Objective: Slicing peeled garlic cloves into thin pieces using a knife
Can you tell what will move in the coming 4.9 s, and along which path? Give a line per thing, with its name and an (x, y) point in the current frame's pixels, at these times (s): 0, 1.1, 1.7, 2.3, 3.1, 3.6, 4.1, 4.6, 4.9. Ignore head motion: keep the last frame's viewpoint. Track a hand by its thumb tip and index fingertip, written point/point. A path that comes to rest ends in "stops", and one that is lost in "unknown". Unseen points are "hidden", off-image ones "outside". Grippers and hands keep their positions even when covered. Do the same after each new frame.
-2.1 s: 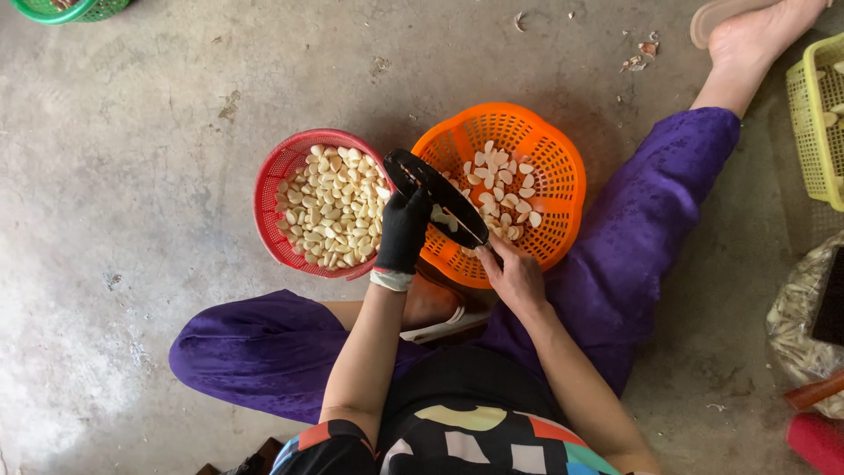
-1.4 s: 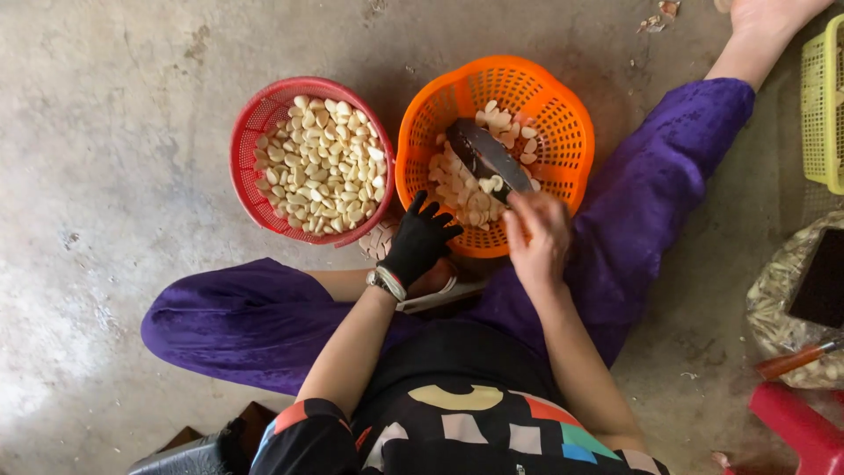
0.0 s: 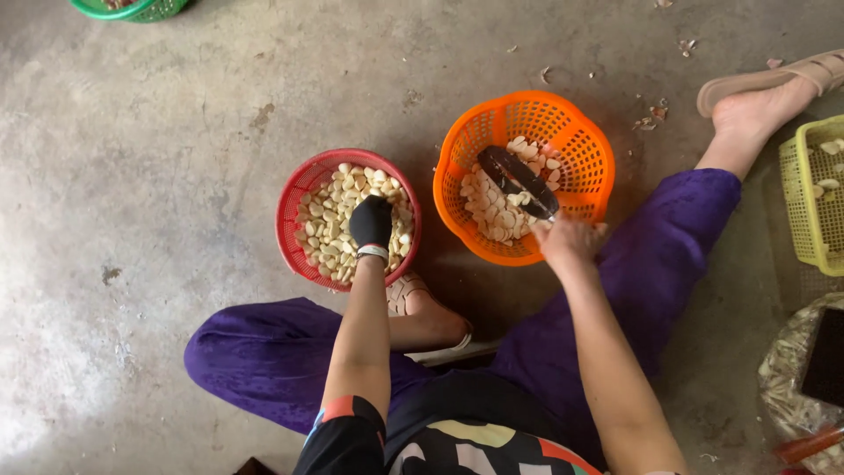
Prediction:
black slicing knife: (521, 183) (500, 220) (468, 217) (465, 223) (486, 212) (476, 218) (478, 220) (512, 204) (497, 211)
orange plastic basket: (524, 178) (516, 202) stops
left hand: (391, 203)/(384, 204) (402, 209)/(397, 206) (444, 214)/(447, 210) (443, 216)/(441, 212) (455, 219)/(452, 202) (456, 208)/(447, 204) (456, 200)/(452, 199) (400, 223)/(398, 218) (388, 238)/(382, 230)
right hand: (535, 220)/(557, 221) (522, 276)/(528, 271) (498, 274)/(501, 260) (500, 276)/(503, 260) (508, 271)/(514, 256) (503, 273)/(509, 259) (503, 274)/(512, 261) (525, 266)/(532, 257) (516, 268)/(521, 258)

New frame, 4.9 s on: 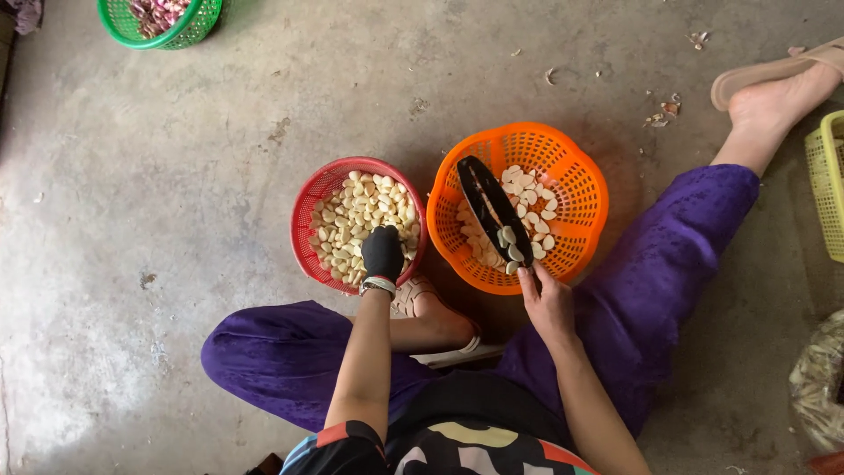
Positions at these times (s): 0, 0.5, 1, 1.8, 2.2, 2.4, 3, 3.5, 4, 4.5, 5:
black slicing knife: (496, 214) (452, 233) (459, 230) (474, 220) (475, 224) (474, 226) (469, 227) (487, 219) (485, 220) (467, 218) (476, 219)
left hand: (401, 243)/(395, 236) (439, 238)/(440, 230) (457, 227)/(462, 222) (447, 226)/(448, 223) (454, 218)/(449, 208) (459, 228)/(454, 219) (453, 223)/(452, 228) (464, 209)/(457, 203) (400, 218)/(395, 212) (445, 213)/(450, 210) (461, 219)/(466, 208)
right hand: (520, 270)/(527, 260) (495, 280)/(497, 268) (500, 281)/(503, 266) (507, 274)/(511, 261) (506, 276)/(514, 264) (505, 276)/(515, 265) (503, 278)/(512, 266) (514, 274)/(525, 265) (511, 276)/(519, 266) (498, 276)/(503, 263) (504, 275)/(509, 263)

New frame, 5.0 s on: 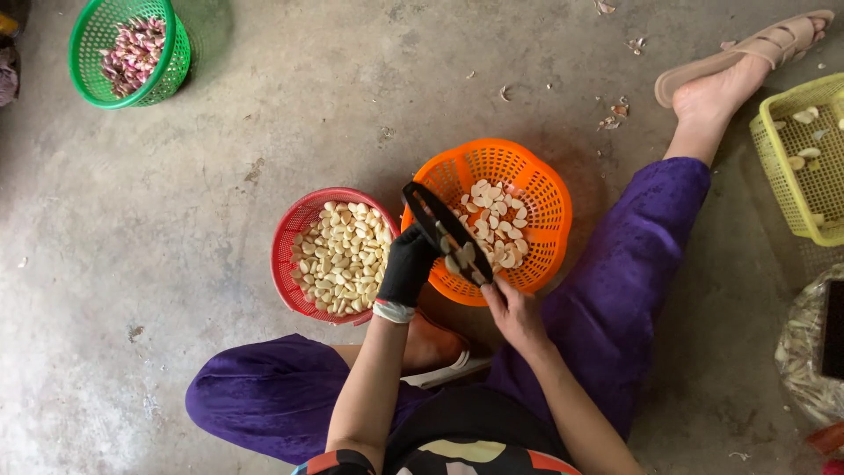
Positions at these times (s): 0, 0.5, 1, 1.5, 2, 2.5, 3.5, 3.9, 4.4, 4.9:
black slicing knife: (450, 235) (453, 230) (454, 233) (469, 226) (460, 230) (435, 237) (454, 228) (450, 230) stops
left hand: (434, 236)/(439, 225) (442, 226)/(436, 230) (440, 217)/(439, 223) (350, 219)/(346, 225) (365, 231)/(364, 225) (413, 229)/(418, 229) (427, 225)/(429, 223) (437, 229)/(428, 218) (428, 210)/(429, 214) (427, 224)/(422, 224)
right hand: (481, 287)/(486, 275) (487, 282)/(495, 269) (487, 286)/(497, 272) (494, 279)/(504, 269) (488, 282)/(496, 270) (475, 289)/(476, 276) (485, 279)/(489, 272) stops

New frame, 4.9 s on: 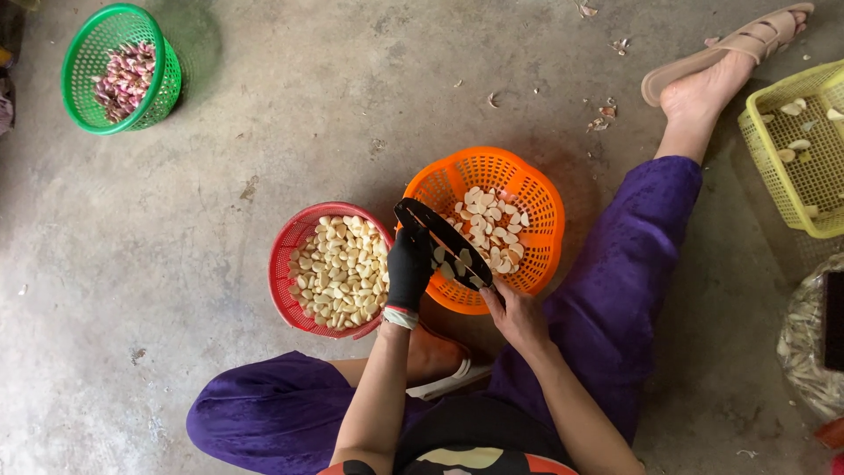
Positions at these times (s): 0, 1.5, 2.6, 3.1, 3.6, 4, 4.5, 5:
black slicing knife: (446, 244) (473, 219) (425, 255) (442, 236) (443, 241) (441, 244) (440, 249) (454, 241)
left hand: (424, 236)/(419, 236) (387, 232)/(386, 227) (413, 248)/(416, 248) (428, 247)/(432, 247) (418, 234)/(422, 229) (422, 244)/(422, 239) (418, 242)/(417, 252) (401, 239)/(397, 230)
right hand: (483, 291)/(489, 277) (499, 280)/(507, 267) (467, 301)/(473, 283) (476, 289)/(478, 278) (478, 290)/(482, 277) (479, 292)/(483, 277) (478, 295)/(485, 278) (487, 293)/(497, 279)

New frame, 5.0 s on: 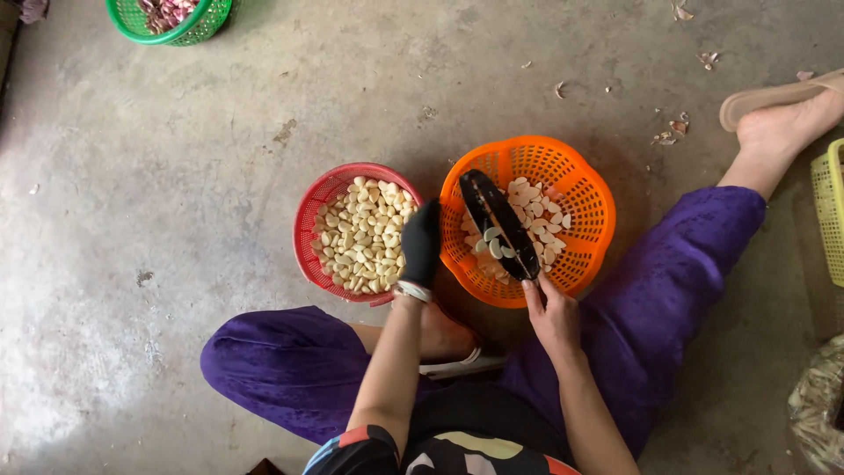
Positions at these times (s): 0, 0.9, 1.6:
black slicing knife: (500, 226) (500, 223) (475, 229)
left hand: (442, 212)/(438, 202) (400, 223)/(403, 217) (459, 219)/(463, 219)
right hand: (525, 285)/(535, 273) (523, 281)/(534, 270) (509, 286)/(509, 273)

